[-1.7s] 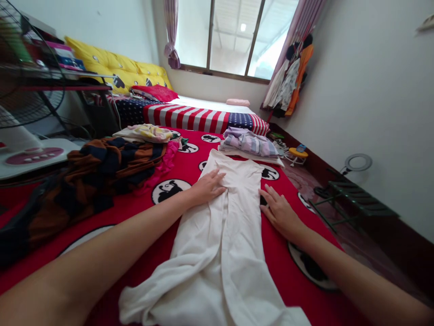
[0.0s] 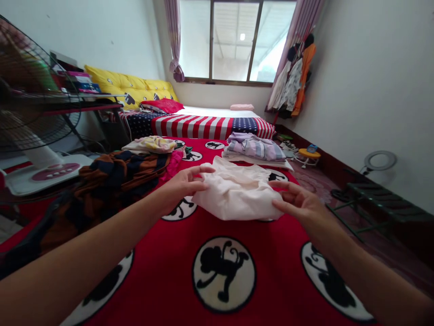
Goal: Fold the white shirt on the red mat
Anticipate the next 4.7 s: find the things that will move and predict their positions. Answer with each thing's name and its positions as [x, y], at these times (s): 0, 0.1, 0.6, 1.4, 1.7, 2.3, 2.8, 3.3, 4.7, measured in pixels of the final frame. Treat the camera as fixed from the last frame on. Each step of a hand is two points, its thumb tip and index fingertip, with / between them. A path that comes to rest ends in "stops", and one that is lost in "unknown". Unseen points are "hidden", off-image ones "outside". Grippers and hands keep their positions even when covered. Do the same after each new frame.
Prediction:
white shirt: [237, 190] [237, 200] [231, 218] [234, 216] [234, 216] [233, 215] [233, 217] [234, 216] [234, 212]
left hand: [213, 186]/[215, 172] [206, 209]/[213, 199] [194, 197]/[190, 203] [217, 159]/[224, 173] [226, 170]/[227, 172] [224, 178]/[223, 182] [227, 192]/[228, 183] [220, 199]/[221, 185] [242, 170]/[243, 175]
right hand: [270, 198]/[266, 185] [279, 230]/[271, 214] [233, 197]/[230, 193] [227, 171]/[227, 161] [232, 168]/[231, 160] [234, 173]/[230, 160] [230, 185]/[230, 154] [237, 167]/[239, 156] [254, 183]/[250, 182]

